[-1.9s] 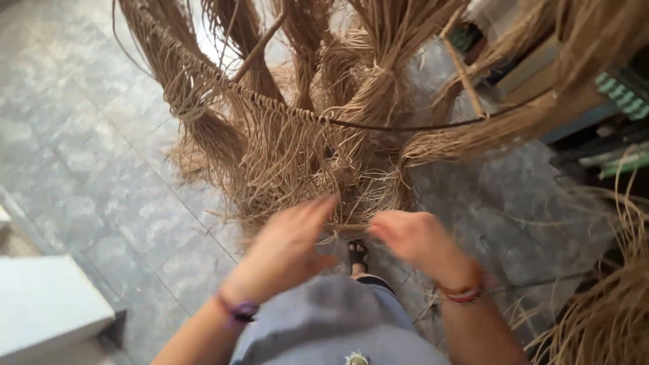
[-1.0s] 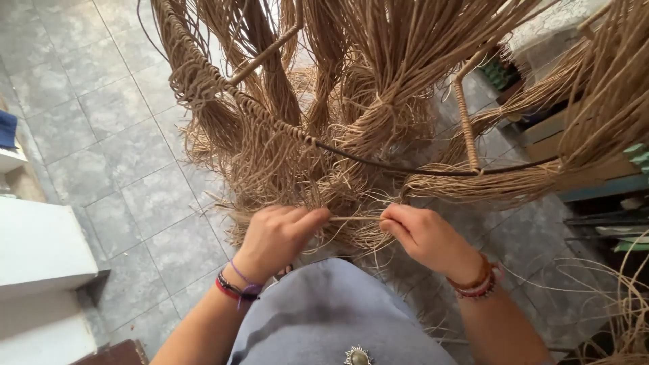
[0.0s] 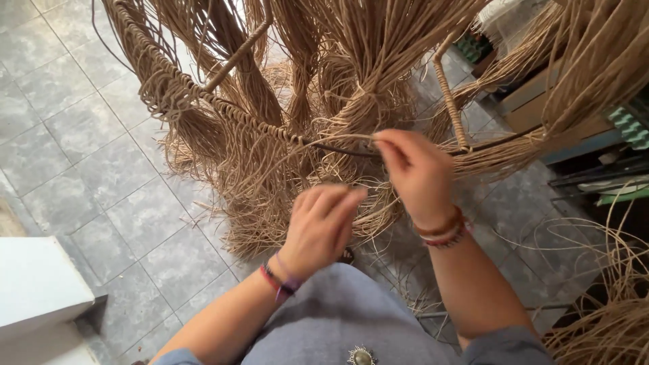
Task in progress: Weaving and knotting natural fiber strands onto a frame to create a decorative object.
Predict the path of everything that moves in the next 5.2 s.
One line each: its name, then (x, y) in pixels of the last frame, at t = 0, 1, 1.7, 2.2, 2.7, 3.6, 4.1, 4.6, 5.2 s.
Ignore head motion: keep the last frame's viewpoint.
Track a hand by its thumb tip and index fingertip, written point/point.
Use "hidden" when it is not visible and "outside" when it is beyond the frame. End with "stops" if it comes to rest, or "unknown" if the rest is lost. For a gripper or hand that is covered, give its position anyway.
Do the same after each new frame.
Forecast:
tan fiber strand: (355, 137) (390, 174) (384, 182) (369, 170) (369, 171) (367, 178) (362, 164) (353, 176) (338, 185)
left hand: (351, 210)/(360, 189) (386, 160)/(374, 155) (281, 179)/(276, 180) (269, 150)/(274, 142) (259, 159)/(269, 144) (311, 174)/(328, 157) (351, 199)/(366, 184) (267, 94)/(294, 136) (284, 193)/(308, 231)
right hand: (378, 142)/(378, 138) (385, 186)/(387, 179) (392, 184)/(386, 186) (384, 181)/(379, 188) (375, 191)/(370, 197) (370, 195)/(359, 200) (377, 189)/(360, 176) (363, 200)/(350, 206) (338, 221)/(340, 219)

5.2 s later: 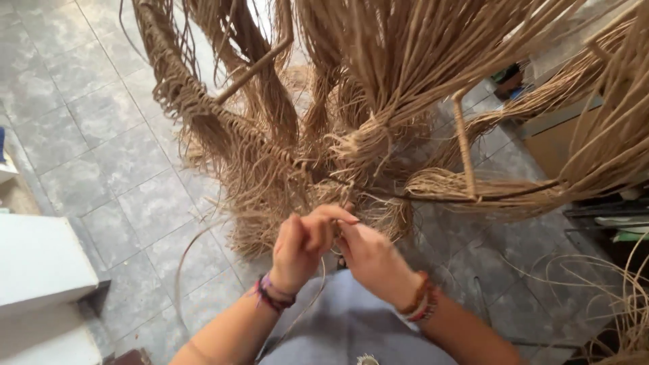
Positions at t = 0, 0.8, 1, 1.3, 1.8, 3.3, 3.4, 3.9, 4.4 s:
tan fiber strand: (343, 206) (301, 181) (300, 225) hidden hidden hidden hidden hidden hidden
left hand: (286, 213)/(306, 251) (283, 191)/(283, 214) (307, 207)/(310, 203) (303, 233)/(327, 221) outside outside outside outside outside
right hand: (339, 240)/(341, 238) (366, 193)/(379, 195) (365, 191)/(377, 192) (364, 211)/(373, 175) outside outside outside outside outside

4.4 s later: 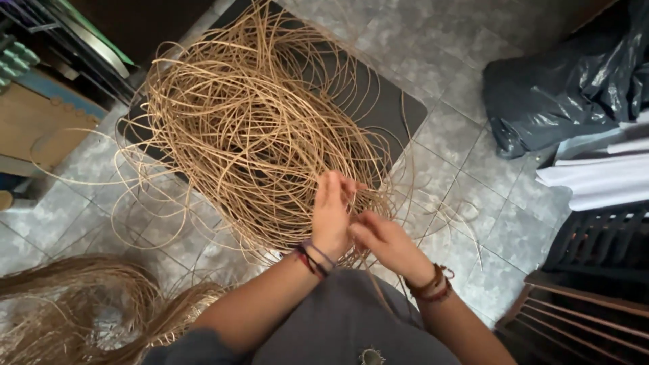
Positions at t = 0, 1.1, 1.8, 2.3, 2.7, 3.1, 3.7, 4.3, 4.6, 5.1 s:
tan fiber strand: (355, 211) (355, 209) (339, 197) (335, 195) (345, 206) (362, 208) (374, 248) (400, 276) (379, 305) outside
left hand: (325, 174)/(342, 184) (353, 179)/(372, 192) (288, 149)/(310, 155) (309, 171)/(333, 169) (325, 187)/(339, 192) (341, 198)/(353, 205) (333, 226)/(344, 227) (367, 267)/(373, 276) (342, 299)/(363, 303) outside
right hand: (354, 226)/(348, 224) (343, 217)/(346, 221) (359, 214)/(358, 223) (348, 207)/(346, 215) (357, 212)/(354, 214) (374, 218)/(371, 218) (416, 250)/(411, 257) (422, 268)/(419, 277) (398, 288)/(396, 299) outside

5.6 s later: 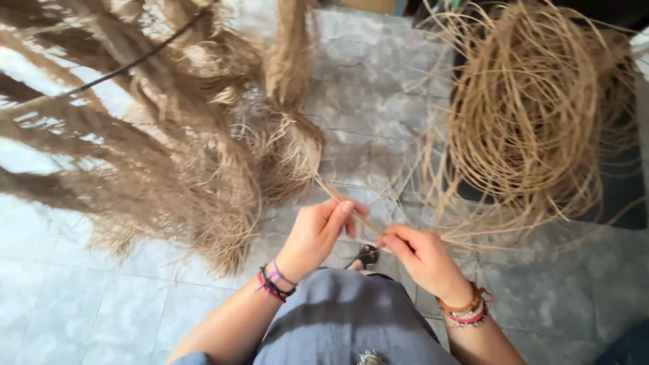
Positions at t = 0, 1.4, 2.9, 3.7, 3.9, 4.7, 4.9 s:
tan fiber strand: (365, 222) (220, 196) (188, 126) (152, 93) (120, 56) (178, 70) (174, 60)
left hand: (353, 206)/(364, 221) (224, 216)/(186, 164) (159, 144)/(170, 130) (176, 129)/(160, 109) (180, 114)/(160, 86) (175, 81)/(178, 86) (158, 53)/(144, 49)
right hand: (389, 232)/(383, 245) (225, 199)/(228, 198) (209, 120)/(219, 126) (168, 73)/(158, 77) (145, 46)/(133, 43) (211, 103)/(206, 97) (192, 68)/(181, 52)

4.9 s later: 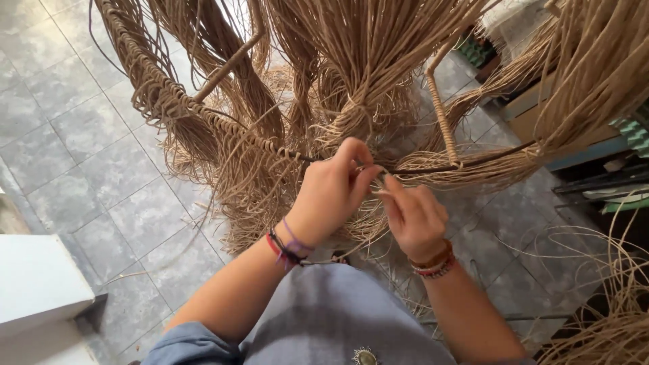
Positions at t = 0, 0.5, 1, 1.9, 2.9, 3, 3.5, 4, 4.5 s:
tan fiber strand: (379, 182) (366, 186) (368, 184) (362, 193) (363, 193) (361, 189) (348, 190) stops
left hand: (374, 173)/(367, 163) (339, 212)/(342, 209) (337, 170)/(342, 161) (316, 186)/(330, 174) (281, 210)/(296, 184) (346, 223)/(355, 198) (324, 150)/(339, 182) (292, 117)/(301, 154) (296, 103)/(308, 136)
right hand: (383, 192)/(388, 177) (374, 201)/(366, 214) (376, 198)/(368, 218) (368, 211)/(359, 223) (361, 217)/(352, 226) (358, 214)/(349, 224) (364, 205)/(360, 200) (361, 213)/(345, 202) (362, 217)/(352, 204)

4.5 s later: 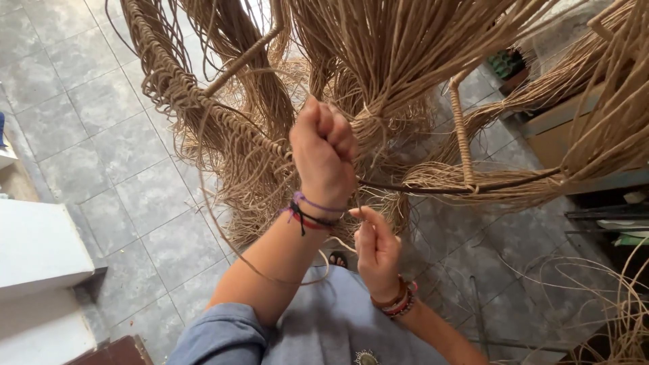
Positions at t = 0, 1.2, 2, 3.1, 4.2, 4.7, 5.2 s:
tan fiber strand: (355, 201) (311, 183) hidden hidden hidden hidden hidden
left hand: (312, 101)/(320, 137) (320, 215)/(309, 237) (315, 229)/(338, 209) outside outside outside outside
right hand: (367, 225)/(359, 211) (363, 190)/(370, 187) (367, 222)/(370, 187) outside outside outside outside

